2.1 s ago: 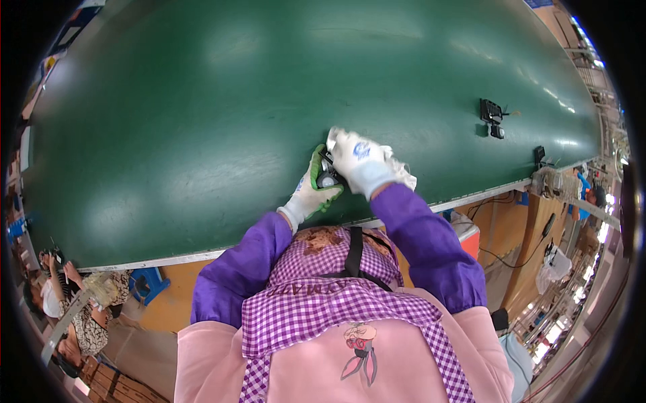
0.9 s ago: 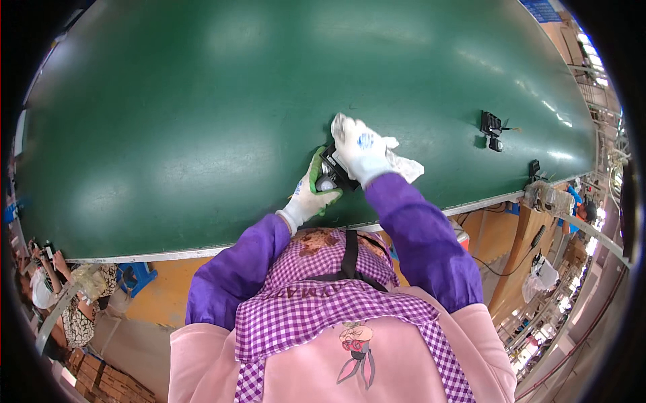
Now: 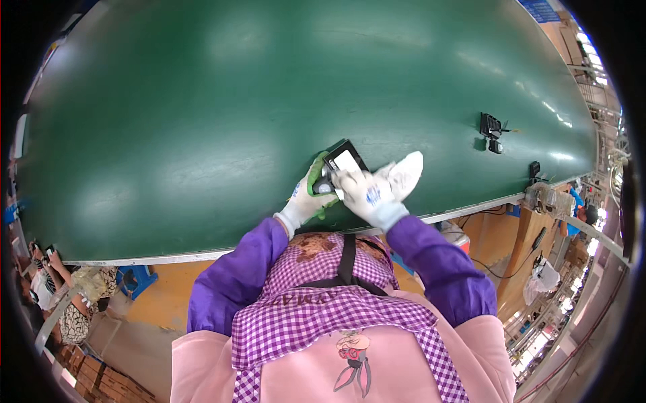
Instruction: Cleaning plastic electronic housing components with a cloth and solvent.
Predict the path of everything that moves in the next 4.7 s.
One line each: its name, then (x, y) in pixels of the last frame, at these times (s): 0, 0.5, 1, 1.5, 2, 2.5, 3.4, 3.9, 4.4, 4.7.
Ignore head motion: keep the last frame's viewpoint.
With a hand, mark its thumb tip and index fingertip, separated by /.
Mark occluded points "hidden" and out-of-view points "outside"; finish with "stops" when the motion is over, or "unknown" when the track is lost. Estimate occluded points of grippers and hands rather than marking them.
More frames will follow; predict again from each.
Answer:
white cleaning cloth: (403, 174) (420, 200) (425, 165) (405, 139) stops
blue utility knife: hidden hidden hidden (377, 187) (375, 177) (365, 167) (352, 148) stops
black sensor floodlight: (341, 164) (341, 170) (344, 170) (341, 169) (341, 170) (341, 169) (324, 171) stops
left hand: (337, 198)/(326, 155) (335, 199)/(325, 157) (335, 199)/(325, 155) (336, 199)/(319, 156) (337, 200)/(319, 158) (337, 201)/(321, 157) (302, 186)/(312, 150) stops
right hand: (343, 188)/(341, 177) (359, 175)/(362, 160) (373, 131)/(381, 126) (374, 176)/(370, 186) (377, 190)/(380, 175) (368, 182)/(369, 169) (366, 162)/(352, 149) stops

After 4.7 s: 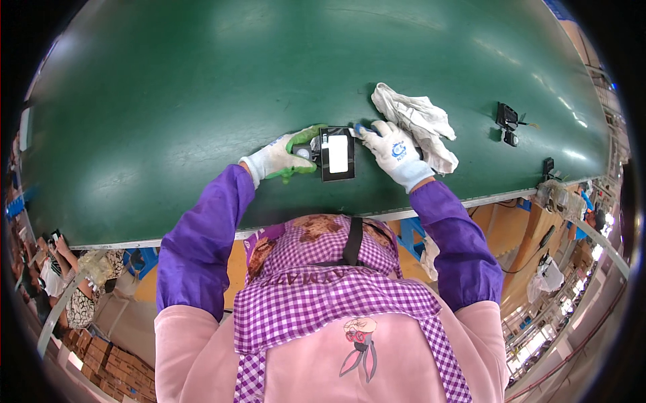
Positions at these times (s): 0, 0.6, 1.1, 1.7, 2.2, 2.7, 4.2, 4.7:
white cleaning cloth: (418, 121) (418, 121) (418, 121) (418, 121) (418, 121) (418, 121) (370, 143) (402, 167)
blue utility knife: (359, 129) (369, 122) (358, 144) (355, 162) (355, 159) (376, 120) hidden hidden
black sensor floodlight: (333, 154) (339, 147) (345, 145) (360, 146) (361, 142) (355, 148) (345, 146) (339, 141)
left hand: (315, 169)/(325, 130) (328, 170)/(321, 129) (353, 184)/(323, 138) (363, 193)/(345, 149) (365, 192)/(339, 144) (358, 188)/(336, 141) (355, 184)/(330, 137) (351, 182)/(324, 138)
right hand: (371, 145)/(359, 130) (372, 136)/(369, 121) (350, 145)/(352, 145) (351, 146)/(350, 155) (352, 136)/(349, 146) (366, 126)/(369, 123) (358, 103)/(363, 96) (345, 145)/(353, 139)

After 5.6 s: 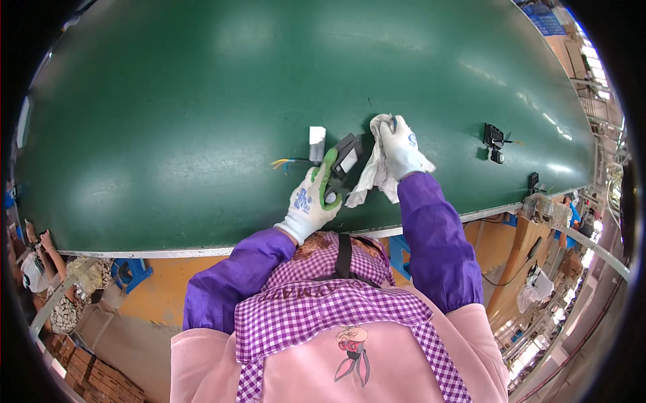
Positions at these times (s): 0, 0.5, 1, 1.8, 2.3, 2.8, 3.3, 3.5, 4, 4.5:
white cleaning cloth: (376, 169) (353, 191) (392, 177) (442, 187) (463, 186) (498, 178) (503, 170) (500, 157) (421, 189) (336, 196)
blue utility knife: (393, 124) (379, 151) hidden hidden hidden hidden hidden hidden hidden (330, 131)
black sensor floodlight: (343, 161) (329, 167) (110, 179) hidden hidden hidden hidden hidden hidden hidden
black sensor floodlight: (494, 140) (494, 140) (494, 140) (433, 132) (219, 139) stops
black sensor floodlight: hidden hidden hidden (540, 140) (540, 140) (540, 140) (527, 137) (517, 127) (396, 120) (301, 129)
black sensor floodlight: (533, 181) (533, 181) (533, 181) (533, 181) (533, 181) (533, 181) (538, 173) (533, 144) (436, 110) (339, 113)
left hand: (337, 197)/(328, 153) (328, 202)/(330, 167) (106, 207)/(110, 201) (262, 165)/(260, 135) (331, 179)/(335, 146) (506, 139)/(521, 128) (513, 126)/(519, 121) (503, 117)/(509, 111) (379, 138)/(380, 114) (281, 149)/(281, 131)
right hand: (380, 125)/(386, 123) (368, 148)/(369, 139) (421, 137)/(422, 137) (407, 183)/(418, 175) (497, 178)/(493, 178) (524, 175)/(521, 176) (523, 161)/(521, 160) (514, 140)/(512, 138) (411, 146)/(406, 143) (324, 158)/(326, 150)

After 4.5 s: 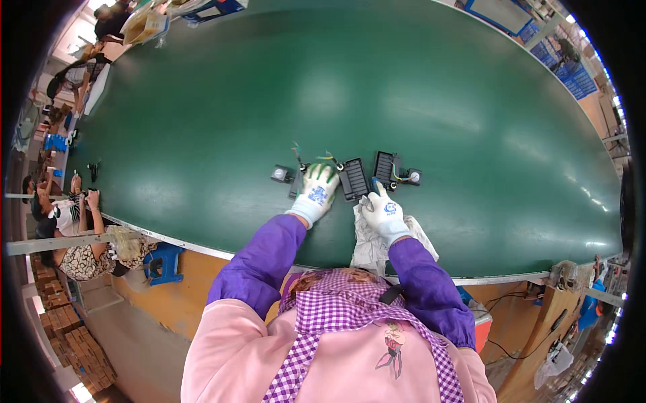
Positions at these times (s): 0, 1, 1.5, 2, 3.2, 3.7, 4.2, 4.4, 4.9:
white cleaning cloth: (371, 242) (360, 233) (340, 235) (348, 239) (328, 262) (336, 260) (342, 258) (330, 249) (317, 244)
blue utility knife: (376, 184) hidden hidden hidden hidden hidden hidden hidden (327, 203)
black sensor floodlight: (352, 179) (299, 215) (288, 206) (294, 218) (291, 217) (286, 220) (297, 225) (286, 222) (295, 224)
left hand: (333, 192)/(336, 177) (298, 234)/(300, 214) (276, 239)/(287, 219) (282, 230)/(291, 220) (281, 235)/(293, 204) (279, 236)/(291, 212) (282, 238)/(295, 207) (282, 241)/(296, 211) (281, 238)/(295, 205)
right hand: (366, 207)/(370, 200) (311, 208)/(314, 201) (305, 194)/(309, 191) (341, 213)/(350, 205) (296, 228)/(307, 220) (285, 227)/(300, 206) (296, 210)/(306, 201) (290, 217)/(297, 206) (315, 203)/(320, 205)

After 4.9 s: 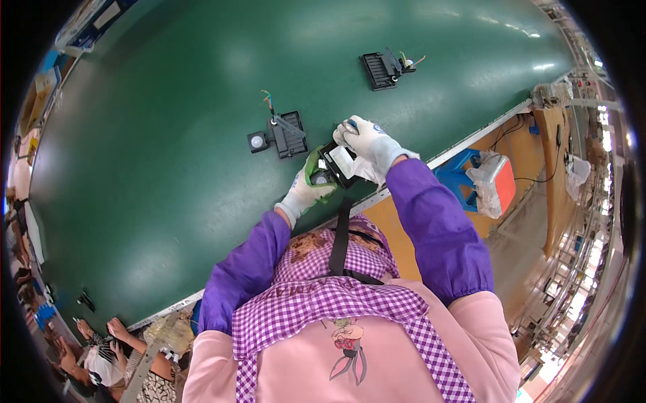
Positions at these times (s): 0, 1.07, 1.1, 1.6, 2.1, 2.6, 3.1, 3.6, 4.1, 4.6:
white cleaning cloth: (368, 169) (392, 162) (391, 164) (407, 189) (353, 218) (357, 219) (372, 204) (370, 178) stops
blue utility knife: (352, 126) hidden hidden hidden hidden hidden (386, 184) (391, 148) (376, 134) (382, 141)
black sensor floodlight: (337, 164) (327, 170) (326, 172) (344, 162) (342, 163) (342, 163) (338, 156) (335, 148) stops
left hand: (335, 186)/(324, 147) (339, 187)/(326, 150) (339, 187)/(326, 151) (339, 187)/(326, 150) (339, 185)/(323, 150) (337, 185)/(322, 150) (327, 175)/(324, 160) (312, 161)/(325, 163) (315, 162)/(324, 164) (322, 164)/(329, 164)
right hand: (343, 133)/(344, 133) (329, 166)/(333, 147) (331, 161)/(334, 145) (361, 167)/(365, 165) (353, 181)/(361, 179) (360, 176)/(364, 178) (389, 173)/(383, 172) (379, 146)/(378, 139) (362, 136)/(359, 132) (366, 145)/(365, 137)

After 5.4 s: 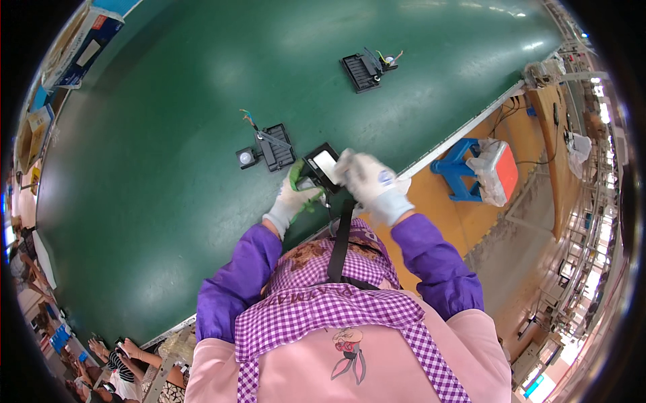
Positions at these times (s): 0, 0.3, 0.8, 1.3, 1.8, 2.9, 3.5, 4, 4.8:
white cleaning cloth: (389, 188) (400, 171) (361, 197) (389, 181) (403, 189) (360, 182) (347, 176) (341, 186) (396, 167)
blue utility knife: hidden hidden hidden hidden hidden (364, 152) (352, 138) hidden hidden
black sensor floodlight: (273, 148) (273, 148) (273, 148) (273, 148) (273, 148) (273, 148) (311, 157) (314, 167) (292, 178)
black sensor floodlight: (322, 168) (332, 175) (332, 175) (321, 176) (336, 172) (182, 244) (128, 266) stops
left hand: (322, 191)/(308, 161) (329, 197)/(319, 162) (328, 197)/(318, 164) (325, 197)/(318, 169) (332, 197)/(322, 161) (184, 264)/(162, 241) (315, 187)/(313, 167) (307, 209)/(315, 189) (281, 192)/(262, 186)
right hand: (356, 168)/(356, 169) (336, 137)/(343, 140) (343, 153)/(348, 155) (313, 171)/(318, 167) (351, 190)/(354, 190) (355, 150)/(360, 151) (341, 140)/(347, 138) (324, 133)/(333, 133) (356, 153)/(360, 135)

